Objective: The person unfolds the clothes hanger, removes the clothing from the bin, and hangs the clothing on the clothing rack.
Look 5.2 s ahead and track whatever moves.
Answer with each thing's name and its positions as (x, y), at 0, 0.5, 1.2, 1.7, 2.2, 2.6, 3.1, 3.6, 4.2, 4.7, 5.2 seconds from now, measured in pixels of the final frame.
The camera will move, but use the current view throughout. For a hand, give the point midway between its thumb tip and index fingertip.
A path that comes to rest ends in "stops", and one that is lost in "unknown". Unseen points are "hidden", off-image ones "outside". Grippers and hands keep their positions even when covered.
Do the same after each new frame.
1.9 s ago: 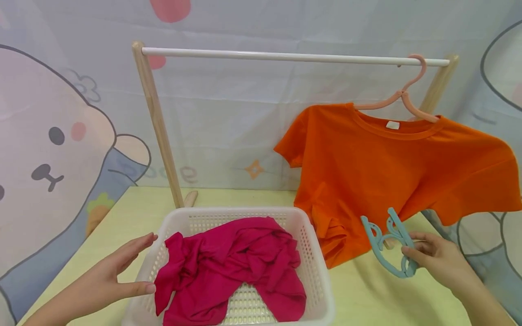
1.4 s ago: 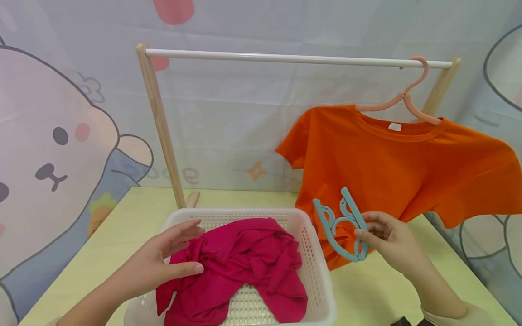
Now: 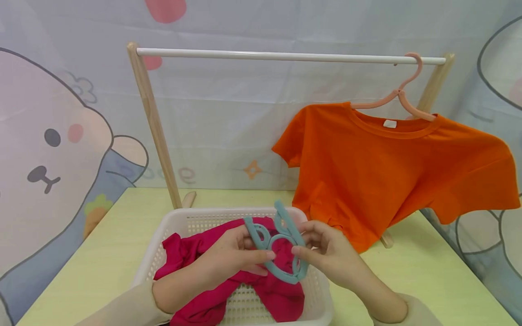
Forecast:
light blue folding hanger: (281, 252) (278, 260) (285, 290) (282, 284) (273, 269) (266, 260) (262, 255) (260, 252) (256, 256) stops
left hand: (271, 243) (269, 252) (276, 275) (266, 267) (251, 248) (243, 239) (238, 232) stops
right hand: (289, 237) (286, 245) (283, 239) (294, 233) (308, 226) (310, 227) (310, 230) (310, 232) (301, 245) (293, 258) (295, 254)

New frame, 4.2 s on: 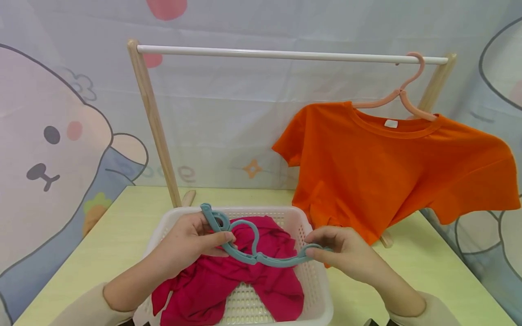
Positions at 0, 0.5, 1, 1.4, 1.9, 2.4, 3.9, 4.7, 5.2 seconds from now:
light blue folding hanger: (256, 255) (256, 260) (257, 259) (257, 257) (257, 255) (253, 250) (253, 236) (261, 238) (273, 248)
left hand: (234, 232) (236, 235) (236, 234) (235, 234) (234, 231) (229, 227) (224, 217) (235, 220) (250, 227)
right hand: (301, 244) (293, 257) (295, 253) (299, 242) (313, 225) (328, 216) (339, 209) (319, 205) (276, 228)

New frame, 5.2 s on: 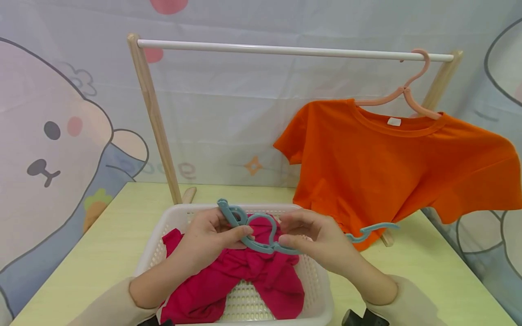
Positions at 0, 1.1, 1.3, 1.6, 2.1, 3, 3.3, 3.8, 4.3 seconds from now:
light blue folding hanger: (274, 246) (276, 249) (279, 243) (285, 233) (288, 222) (290, 219) (292, 221) (303, 224) (302, 232)
left hand: (251, 225) (254, 227) (252, 223) (249, 218) (247, 216) (249, 217) (251, 219) (253, 227) (259, 243)
right hand: (277, 226) (273, 248) (275, 242) (280, 232) (284, 221) (283, 217) (285, 219) (294, 220) (294, 228)

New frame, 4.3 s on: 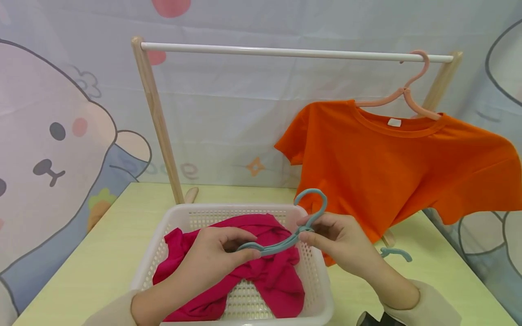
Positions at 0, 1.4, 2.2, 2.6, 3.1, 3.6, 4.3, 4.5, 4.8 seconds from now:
light blue folding hanger: (303, 231) (305, 233) (318, 224) (321, 220) (320, 216) (321, 213) (327, 211) (333, 209) (341, 209)
left hand: (259, 242) (255, 239) (235, 220) (229, 215) (227, 211) (226, 206) (230, 200) (235, 198) (238, 198)
right hand: (295, 228) (292, 232) (307, 222) (310, 217) (310, 213) (310, 209) (314, 209) (318, 207) (326, 205)

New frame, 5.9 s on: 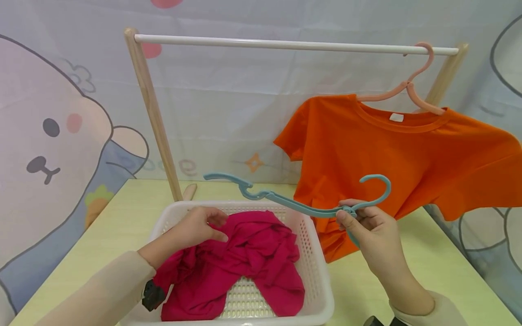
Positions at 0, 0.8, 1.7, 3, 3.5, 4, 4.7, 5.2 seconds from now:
light blue folding hanger: (345, 211) (345, 212) (345, 212) (348, 213) (348, 214) (343, 218) (325, 224) (319, 225)
magenta T-shirt: (232, 256) (233, 256) (230, 256) (224, 247) (224, 249) (227, 255) (231, 261) (232, 260)
left hand: (229, 224) (220, 239) (217, 216) (209, 182) (210, 186) (212, 203) (236, 225) (247, 225)
right hand: (331, 206) (329, 208) (330, 208) (333, 208) (333, 209) (329, 214) (313, 221) (307, 221)

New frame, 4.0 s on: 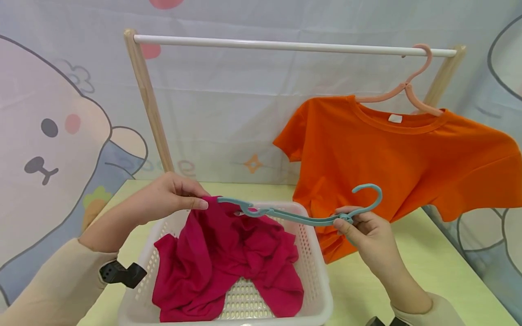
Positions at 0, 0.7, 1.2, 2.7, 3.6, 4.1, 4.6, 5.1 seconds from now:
light blue folding hanger: (342, 218) (324, 225) (318, 225) (309, 229) (306, 225) (303, 215) (304, 201) (310, 186)
magenta T-shirt: (227, 255) (230, 261) (231, 261) (235, 265) (235, 265) (234, 260) (234, 251) (233, 241)
left hand: (211, 203) (235, 225) (247, 226) (267, 231) (264, 232) (274, 219) (286, 205) (293, 194)
right hand: (328, 215) (312, 222) (306, 222) (298, 225) (295, 222) (291, 212) (292, 200) (308, 185)

